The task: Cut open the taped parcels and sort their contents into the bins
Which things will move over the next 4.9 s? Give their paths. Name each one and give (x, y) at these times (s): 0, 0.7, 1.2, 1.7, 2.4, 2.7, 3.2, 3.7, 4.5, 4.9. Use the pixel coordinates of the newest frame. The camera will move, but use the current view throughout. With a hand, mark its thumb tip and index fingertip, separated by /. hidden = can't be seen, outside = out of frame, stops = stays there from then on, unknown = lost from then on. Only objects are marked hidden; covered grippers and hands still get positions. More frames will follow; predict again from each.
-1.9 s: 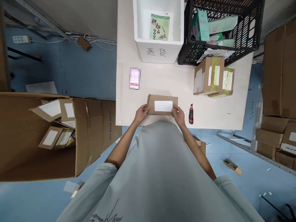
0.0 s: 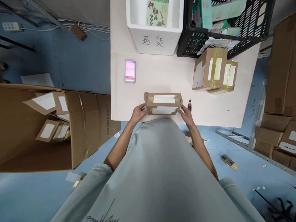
small taped cardboard parcel: (163, 103) (163, 100) (172, 97) (167, 97) (158, 99) (164, 98) (166, 101) (173, 100) (171, 105) (171, 105)
tall parcel with yellow tape: (210, 70) (210, 70) (210, 70) (210, 70) (210, 70) (210, 70) (210, 70) (210, 70) (209, 69) (197, 69)
short parcel with yellow tape: (229, 76) (229, 76) (229, 76) (229, 76) (229, 76) (229, 76) (229, 76) (229, 76) (226, 76) (216, 75)
left hand: (152, 109)/(150, 104) (153, 100)/(151, 101) (171, 104)/(167, 103) (155, 98)/(152, 98) (144, 99)/(140, 100) (151, 99)/(146, 95) (149, 99)/(141, 97) (156, 101)/(151, 100) (208, 87)/(199, 76) (196, 88)/(187, 78)
right hand: (178, 109)/(178, 103) (178, 100)/(177, 99) unknown

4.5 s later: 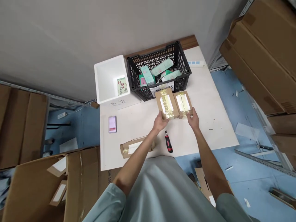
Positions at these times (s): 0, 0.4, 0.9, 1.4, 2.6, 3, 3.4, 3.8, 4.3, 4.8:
small taped cardboard parcel: (135, 147) (135, 147) (138, 148) (132, 149) (126, 151) (128, 151) (134, 149) stops
red and black utility knife: (168, 142) (168, 142) (167, 139) (151, 140) (123, 150) (127, 149) (154, 144) (157, 142) (151, 148) (149, 151)
tall parcel with yellow tape: (167, 104) (157, 107) stops
short parcel with yellow tape: (183, 104) (173, 106) (170, 107) stops
left hand: (170, 119)/(162, 111) (159, 124)/(152, 116) (129, 146)/(123, 140) (126, 152)/(126, 144) (125, 151)/(128, 145) (125, 150)/(126, 145) (125, 148)/(126, 144) (141, 150)/(141, 141) (150, 153)/(151, 142) (150, 154)/(152, 143)
right hand: (187, 112)/(193, 107) (177, 116)/(183, 110) (167, 144)/(172, 135) (153, 143)/(155, 137) (127, 149)/(132, 145) (135, 146)/(138, 148) (159, 142)/(162, 143) (160, 144)/(163, 142) (154, 153)/(156, 144) (153, 160)/(156, 150)

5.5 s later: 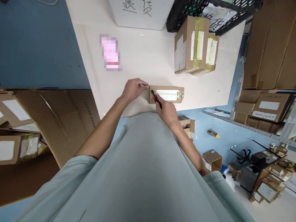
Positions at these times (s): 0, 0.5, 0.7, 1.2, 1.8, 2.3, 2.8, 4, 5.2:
red and black utility knife: (157, 99) (149, 97) (149, 100) (190, 97) stops
left hand: (149, 85)/(148, 85) (147, 88)/(148, 88) (146, 88)/(148, 89) (154, 97)/(155, 92) (155, 101)/(157, 98) (155, 104)/(157, 106) (153, 98)/(147, 95) (152, 92)/(146, 81) (157, 107)/(159, 100)
right hand: (159, 104)/(157, 95) (151, 103)/(152, 95) (153, 110)/(153, 100) (188, 101)/(192, 94) (181, 92)/(175, 89) (180, 91)/(175, 88) (185, 85)/(182, 84) (181, 90)/(181, 86) (174, 101)/(173, 100)

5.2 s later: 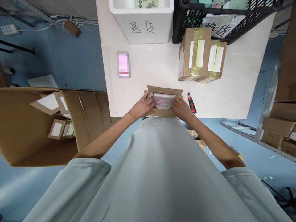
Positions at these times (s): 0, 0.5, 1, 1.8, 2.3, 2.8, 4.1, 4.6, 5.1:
small taped cardboard parcel: (163, 102) (163, 102) (162, 103) (160, 99) (158, 98) (160, 94) (152, 108) stops
pink and grey book: (163, 101) (163, 101) (164, 101) (166, 103) (165, 102) (168, 100) (160, 87) (201, 59) (174, 73)
translucent plastic bag: (163, 101) (163, 101) (163, 101) (165, 103) (163, 102) (164, 101) (152, 95) (150, 81) hidden
left hand: (154, 111)/(157, 105) (144, 106)/(146, 101) (153, 102)/(156, 98) (161, 98)/(164, 98) (163, 100)/(167, 98) (167, 99)/(169, 98) (140, 77)/(142, 75) (145, 97)/(148, 77) (150, 69)/(149, 59)
right hand: (171, 108)/(171, 106) (180, 111)/(183, 104) (174, 112)/(173, 98) (170, 109)/(176, 92) (167, 110)/(171, 93) (168, 107)/(174, 92) (166, 78)/(165, 76) unknown

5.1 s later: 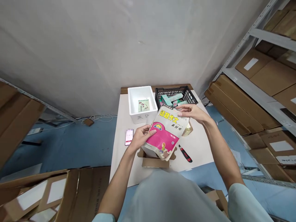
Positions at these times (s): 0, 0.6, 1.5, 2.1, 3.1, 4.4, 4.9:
pink and grey book: (166, 132) (163, 131) (169, 134) (164, 126) (165, 130) (148, 101) (144, 104)
left hand: (159, 133)/(156, 130) (162, 131)/(158, 131) (161, 133)/(160, 131) (165, 131)/(161, 131) (158, 129)/(154, 124) (135, 105)/(131, 101) (142, 137)/(139, 131)
right hand: (177, 117)/(174, 110) (173, 122)/(174, 118) (178, 129)/(175, 129) (167, 134)/(167, 127) (176, 127)/(171, 124) (156, 101)/(156, 98) (168, 129)/(168, 131)

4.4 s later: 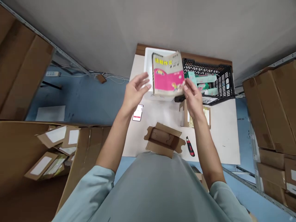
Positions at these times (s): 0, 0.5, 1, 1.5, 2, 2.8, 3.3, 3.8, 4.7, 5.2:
small taped cardboard parcel: (164, 140) (164, 140) (164, 140) (164, 140) (164, 140) (164, 140) (163, 137) (165, 139) (167, 133) (168, 132)
pink and grey book: (168, 75) (161, 78) stops
translucent plastic bag: (162, 113) (162, 113) (166, 114) (166, 116) (172, 120) (182, 162) (166, 146) (172, 149) stops
left hand: (152, 86)/(147, 75) (150, 119)/(148, 110) (154, 120)/(157, 118) (154, 121)/(155, 121) (155, 113)/(154, 114) (170, 143)/(165, 142) (150, 138)/(147, 130) (150, 140)/(151, 134) (156, 143)/(158, 137) (158, 135)/(161, 120)
right hand: (184, 87)/(184, 79) (183, 125)/(182, 124) (192, 137)/(190, 136) (194, 140)/(193, 139) (178, 128)/(185, 114) (171, 150)/(177, 137) (168, 143)/(164, 141) (182, 144)/(181, 139) (178, 149)/(177, 143) (178, 140)/(187, 131)

